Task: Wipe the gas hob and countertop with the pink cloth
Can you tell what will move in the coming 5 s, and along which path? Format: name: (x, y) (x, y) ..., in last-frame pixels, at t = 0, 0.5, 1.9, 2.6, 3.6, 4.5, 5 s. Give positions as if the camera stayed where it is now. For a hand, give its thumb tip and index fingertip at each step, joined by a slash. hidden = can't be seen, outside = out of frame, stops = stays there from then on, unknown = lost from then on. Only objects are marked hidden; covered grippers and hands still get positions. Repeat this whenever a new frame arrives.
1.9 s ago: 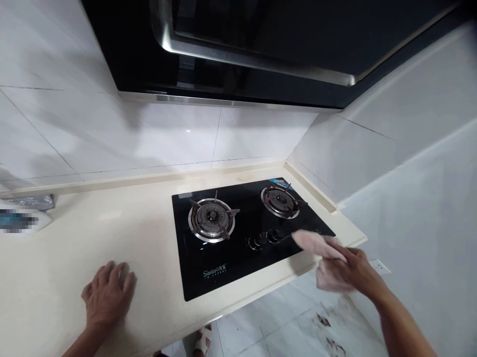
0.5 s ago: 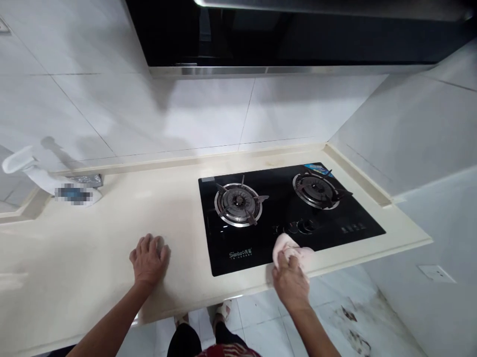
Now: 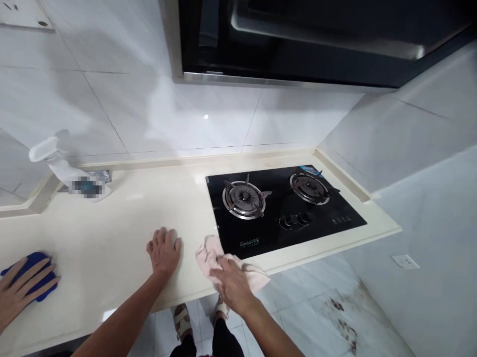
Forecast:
pink cloth: (222, 265) (322, 280) (262, 289) (223, 236) (158, 269) (194, 205) (133, 205)
left hand: (177, 240)/(172, 232) (137, 262)/(139, 251) (113, 282)/(115, 271) (115, 282)/(115, 272) (133, 282)/(129, 264) (210, 208)/(210, 198) (148, 205)/(143, 195)
right hand: (223, 284)/(213, 274) (331, 276)/(332, 255) (275, 294)/(277, 283) (219, 241)/(220, 231) (184, 251)/(180, 241) unknown

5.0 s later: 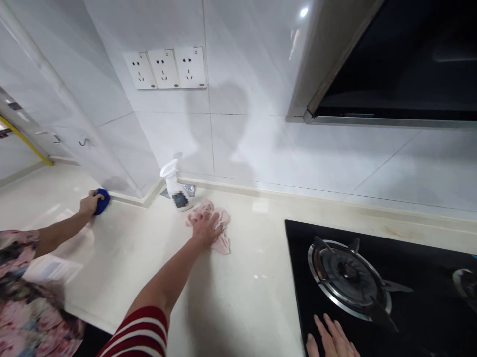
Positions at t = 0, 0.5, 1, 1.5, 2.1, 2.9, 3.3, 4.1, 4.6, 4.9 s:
pink cloth: (209, 222) (155, 326) (205, 259) (250, 344) (143, 324) (200, 341) (200, 324) (249, 356) (227, 355) outside
left hand: (221, 227)/(218, 215) (163, 342)/(169, 319) (221, 260)/(217, 244) outside (152, 347)/(158, 323) outside (211, 353)/(218, 324) outside (183, 322)/(188, 308) (175, 314)/(180, 301)

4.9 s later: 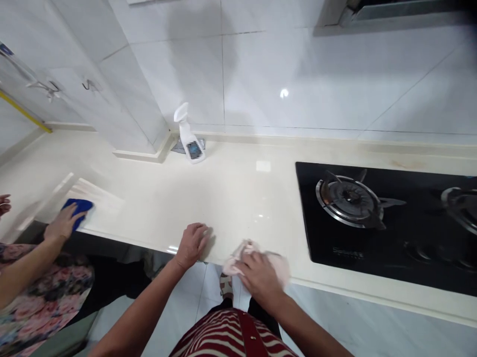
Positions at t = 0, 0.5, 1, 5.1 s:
pink cloth: (256, 265) (260, 264) (244, 258) hidden
left hand: (204, 236)/(206, 228) (184, 232)/(188, 226) (181, 228)/(185, 227) unknown

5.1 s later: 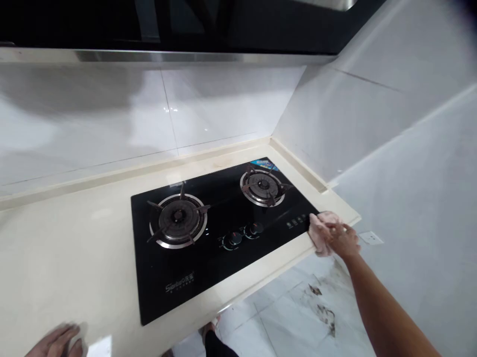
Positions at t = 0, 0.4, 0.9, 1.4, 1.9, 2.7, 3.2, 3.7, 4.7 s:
pink cloth: hidden (311, 240) (157, 334) outside (103, 325) (127, 332) outside outside (98, 356)

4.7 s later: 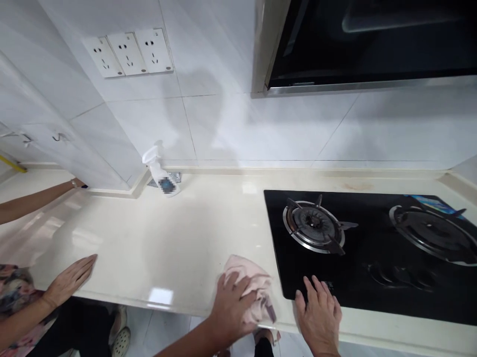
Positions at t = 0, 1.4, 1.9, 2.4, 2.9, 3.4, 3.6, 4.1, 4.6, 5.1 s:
pink cloth: (248, 288) (277, 184) (304, 189) (273, 189) (273, 225) (286, 272) (280, 269) (341, 281) (269, 287) (363, 322)
left hand: (258, 325)/(258, 293) (291, 185)/(284, 175) (314, 196)/(313, 189) (274, 194)/(275, 189) (280, 238)/(282, 232) (280, 301)/(290, 283) (239, 284)/(244, 268) (224, 280)/(228, 269) (223, 278)/(229, 270) (183, 279)/(190, 266)

